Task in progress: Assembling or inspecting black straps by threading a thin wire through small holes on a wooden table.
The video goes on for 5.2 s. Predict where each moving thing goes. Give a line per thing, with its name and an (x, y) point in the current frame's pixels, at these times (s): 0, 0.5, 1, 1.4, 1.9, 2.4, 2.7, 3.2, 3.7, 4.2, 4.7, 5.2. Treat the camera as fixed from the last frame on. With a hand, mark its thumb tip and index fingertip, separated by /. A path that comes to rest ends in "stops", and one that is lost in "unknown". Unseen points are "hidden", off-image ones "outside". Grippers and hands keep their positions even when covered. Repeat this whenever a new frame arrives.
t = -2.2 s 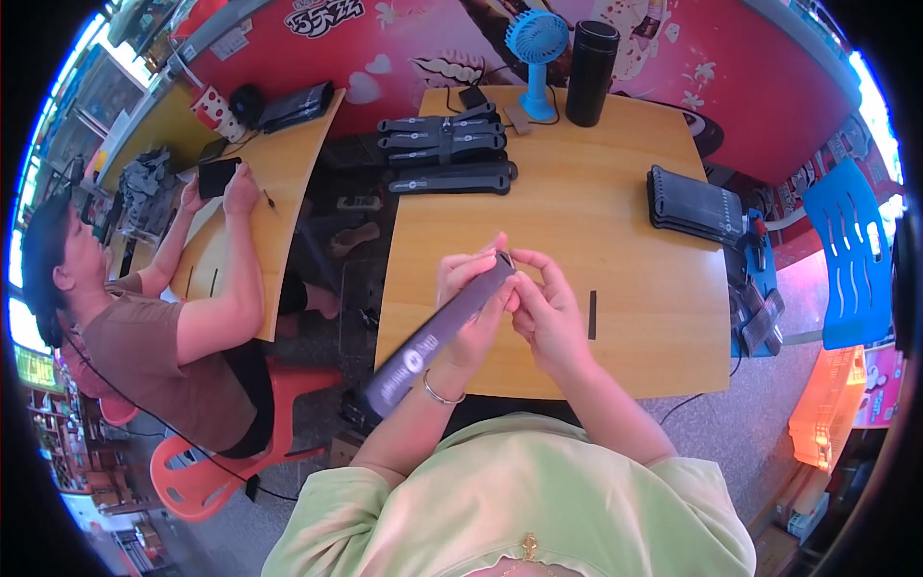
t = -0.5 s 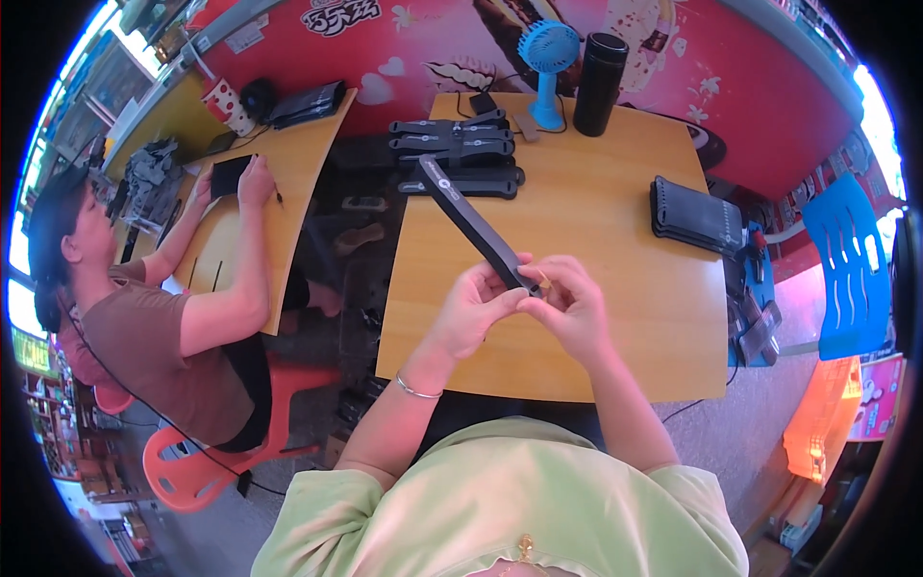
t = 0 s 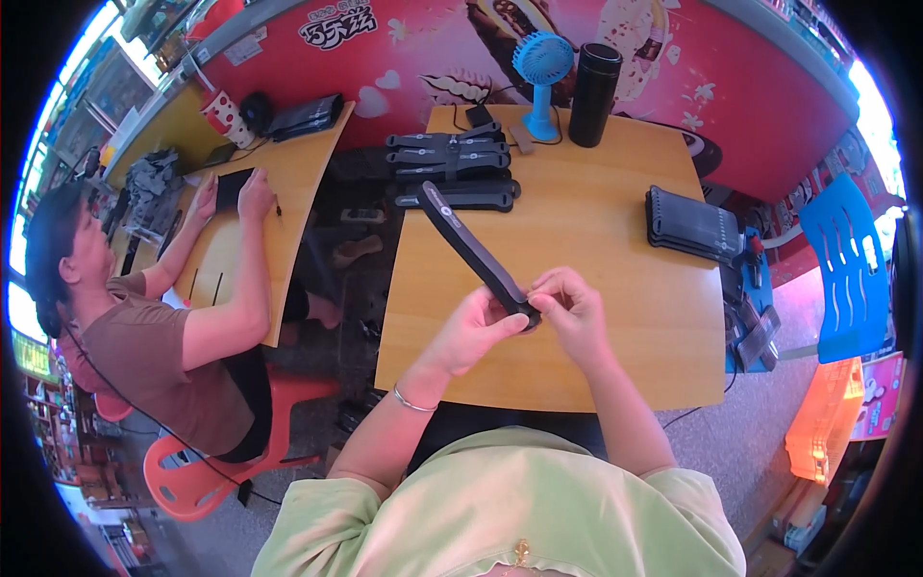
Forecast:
bundle of black straps: (477, 255) (484, 271) (515, 298) (465, 357) (454, 283) (444, 275) (445, 271) (422, 268) (411, 276) (412, 280) (438, 360) (422, 246)
black strap: hidden hidden (538, 294) (663, 201) (603, 241) (617, 229) (636, 230) (631, 236) stops
left hand: (528, 314)/(531, 289) (524, 340)/(533, 312) (495, 335)/(509, 350) (427, 389)/(435, 407) (448, 324)/(473, 335) (464, 318)/(486, 297) (477, 314)/(491, 285) (497, 296)/(489, 256) (500, 295)/(480, 258) (502, 295)/(480, 261) (512, 308)/(498, 279) (509, 287)/(489, 245)
right hand: (537, 294)/(537, 294) (536, 311)/(535, 298) (556, 273)/(547, 274) (716, 178)/(705, 177) (646, 281)/(630, 260) (621, 268)/(618, 245) (644, 264)/(642, 240) (542, 315)/(538, 292) (530, 316)/(531, 305) (538, 312)/(535, 303) (528, 305)/(532, 275) (528, 298)/(521, 276)

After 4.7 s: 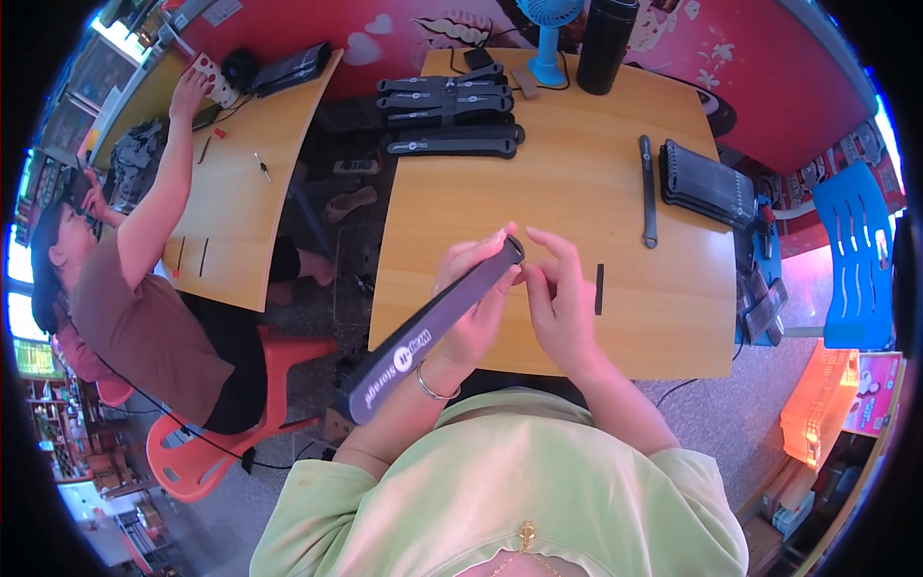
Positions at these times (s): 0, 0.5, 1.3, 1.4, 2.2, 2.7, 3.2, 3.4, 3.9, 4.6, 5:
bundle of black straps: (433, 326) (413, 197) (456, 200) (457, 193) (457, 217) (492, 227) (497, 297) (413, 315) (429, 246) (428, 228) (410, 242)
black strap: hidden hidden hidden hidden hidden (531, 269) (597, 181) (607, 131) (606, 173) (612, 182) (612, 182)
thin wooden pick: (522, 268) (528, 265) (537, 260) (537, 264) (540, 287) (620, 178) (671, 97) (657, 117) (613, 177) (534, 276) (518, 278)
left hand: (516, 266)/(500, 234) (513, 243)/(490, 195) (505, 266)/(500, 218) (507, 269)/(504, 218) (509, 284)/(519, 246) (524, 313)/(534, 287) (459, 381)/(471, 361) (429, 387)/(440, 366) (461, 313)/(477, 278) (497, 264)/(500, 229) (500, 267)/(494, 229)
right hand: (534, 262)/(539, 230) (534, 254)/(526, 230) (516, 284)/(520, 259) (517, 279)/(521, 263) (512, 294)/(508, 267) (555, 238)/(552, 241) (649, 107)/(648, 111) (667, 89)/(663, 90) (607, 218)/(610, 210) (550, 282)/(546, 268) (538, 286)/(543, 282)

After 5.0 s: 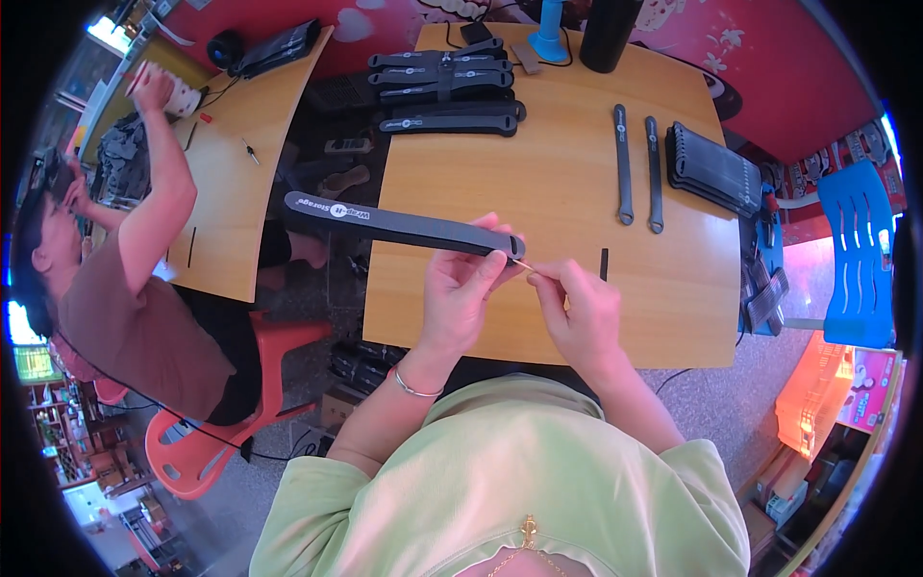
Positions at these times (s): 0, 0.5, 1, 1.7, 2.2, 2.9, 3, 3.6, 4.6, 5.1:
bundle of black straps: (405, 226) (410, 288) (432, 320) (435, 308) (434, 308) (422, 200) (438, 189) (472, 198) (529, 261) (405, 238)
black strap: hidden hidden hidden hidden hidden hidden hidden (524, 252) (584, 211) (604, 89)
thin wooden pick: (522, 264) (522, 264) (516, 258) (524, 248) (521, 251) (521, 262) (518, 245) hidden hidden hidden
left hand: (503, 253)/(496, 212) (508, 257)/(496, 221) (506, 255)/(505, 230) (512, 248)/(506, 229) (509, 250)/(498, 233) (505, 254)/(504, 215) (511, 248)/(504, 205) (525, 290)/(527, 249) (495, 293)/(510, 305) (389, 281)/(431, 283)
right hand: (543, 272)/(548, 269) (534, 269)/(529, 271) (530, 262)/(523, 264) (538, 251)/(535, 253) (529, 256)/(530, 255) (532, 260)/(529, 245) (532, 256)/(529, 243) (560, 235)/(557, 225) (597, 196)/(598, 203) (640, 121)/(637, 107)

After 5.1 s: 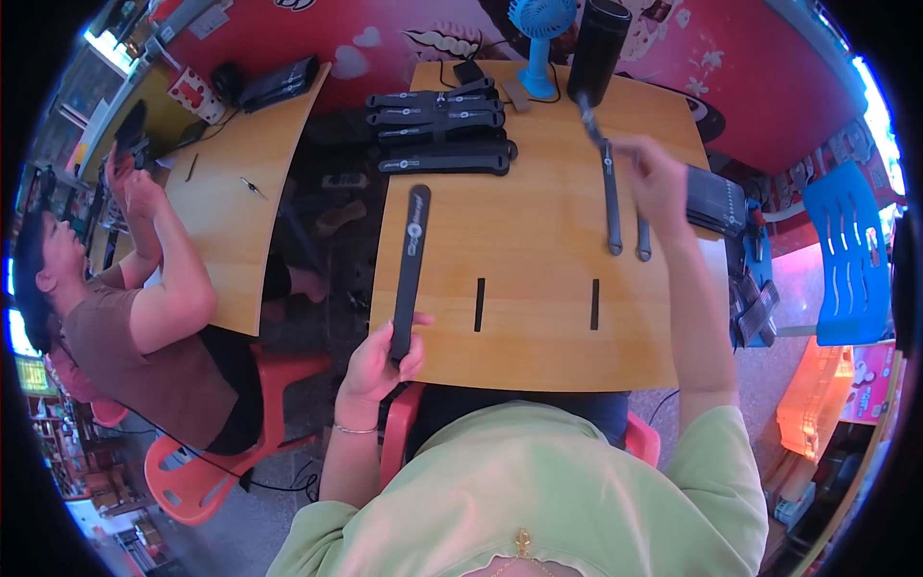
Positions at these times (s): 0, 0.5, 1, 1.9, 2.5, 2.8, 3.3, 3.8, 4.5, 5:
bundle of black straps: (408, 274) (429, 248) (433, 246) (404, 271) (397, 296) (397, 293) (439, 357) (430, 342) (420, 211) (461, 201)
black strap: (593, 127) (573, 192) (581, 185) stops
thin wooden pick: hidden hidden hidden (513, 289) (513, 287) (512, 288) (511, 281) (508, 278) (500, 272) (509, 280)
left hand: (394, 316)/(433, 317) (429, 292)/(461, 285) (464, 299)/(479, 275) (497, 281)/(487, 249) (499, 284)/(479, 254) (499, 285)/(479, 255) (504, 286)/(489, 270) (505, 282)/(489, 268) (485, 268)/(482, 237) (507, 285)/(502, 249)
right hand: (628, 156)/(624, 142) (592, 214)/(583, 200) (595, 204)/(592, 184) (531, 298)/(536, 289) (525, 297)/(531, 291) (526, 297)/(533, 290) (520, 285)/(517, 291) (522, 275)/(521, 278) (509, 281)/(505, 271) (517, 280)/(513, 280)

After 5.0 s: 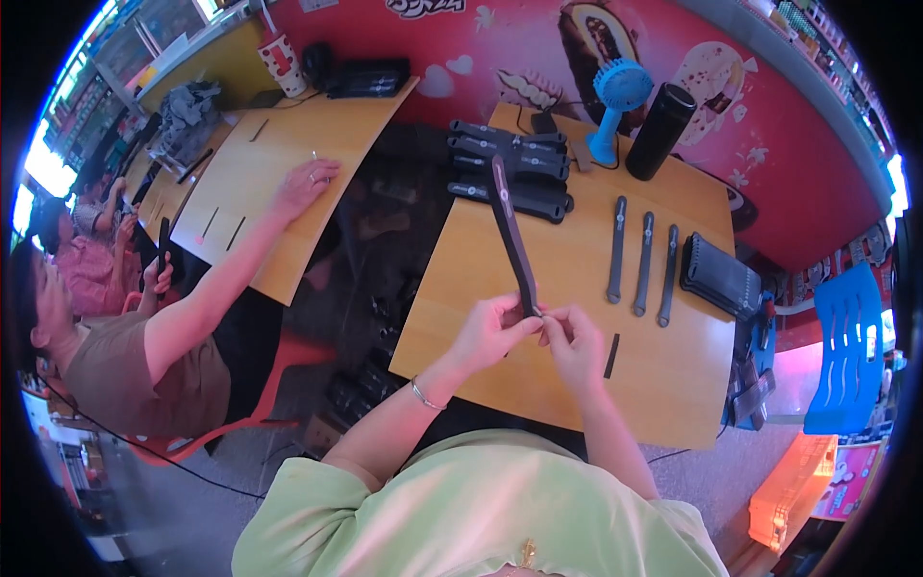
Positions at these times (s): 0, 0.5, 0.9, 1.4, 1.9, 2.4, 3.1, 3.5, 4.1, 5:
bundle of black straps: (512, 235) (521, 271) (486, 286) (525, 298) (509, 350) (435, 287) (460, 278) (458, 279) (481, 250) (445, 299)
black strap: hidden (532, 315) (528, 329) (522, 347) (623, 274) (627, 202) (585, 225) (589, 229) stops
thin wooden pick: (539, 313) (619, 348) (587, 354) (542, 362) hidden hidden hidden hidden (562, 308) (547, 320)
left hand: (536, 317)/(538, 286) (509, 343)/(523, 328) (497, 354)/(511, 328) (512, 350)/(523, 349) (472, 395)/(473, 398) (426, 324)/(461, 331) (465, 314)/(495, 305) (465, 317)/(492, 302) (522, 297)/(531, 265) (540, 311)/(531, 278)
right hand: (546, 315)/(543, 314) (552, 322)/(555, 311) (523, 360)/(525, 348) (523, 357)/(525, 337) (677, 236)/(672, 235) (652, 209)/(658, 203) (601, 272)/(590, 256) (591, 283)/(587, 257) (572, 322)/(571, 307) (562, 332)/(567, 326)

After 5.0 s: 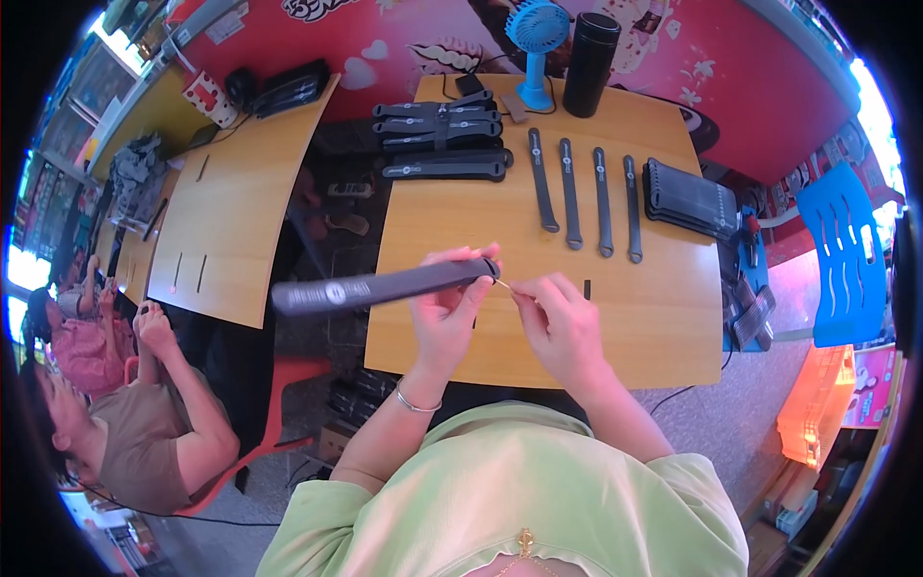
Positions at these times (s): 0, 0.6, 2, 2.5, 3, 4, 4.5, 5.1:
bundle of black straps: (389, 286) (412, 332) (443, 195) (480, 208) (449, 223) (455, 214) (438, 214) (450, 259)
thin wooden pick: (503, 284) (498, 275) (495, 277) (497, 295) (499, 292) (507, 293) (497, 298) (486, 304)
left hand: (492, 277)/(474, 244) (488, 275)/(477, 256) (488, 278)/(479, 229) (489, 291)/(484, 290) (467, 296)/(462, 304) (480, 294)/(470, 302) (481, 294)/(470, 300) (488, 321)/(489, 295)
right hand: (523, 294)/(525, 286) (504, 278)/(505, 279) (514, 277)/(506, 264) (512, 295)/(509, 285) (478, 315)/(484, 285) (486, 309)/(487, 282) (499, 270)/(496, 268) (487, 309)/(486, 301)

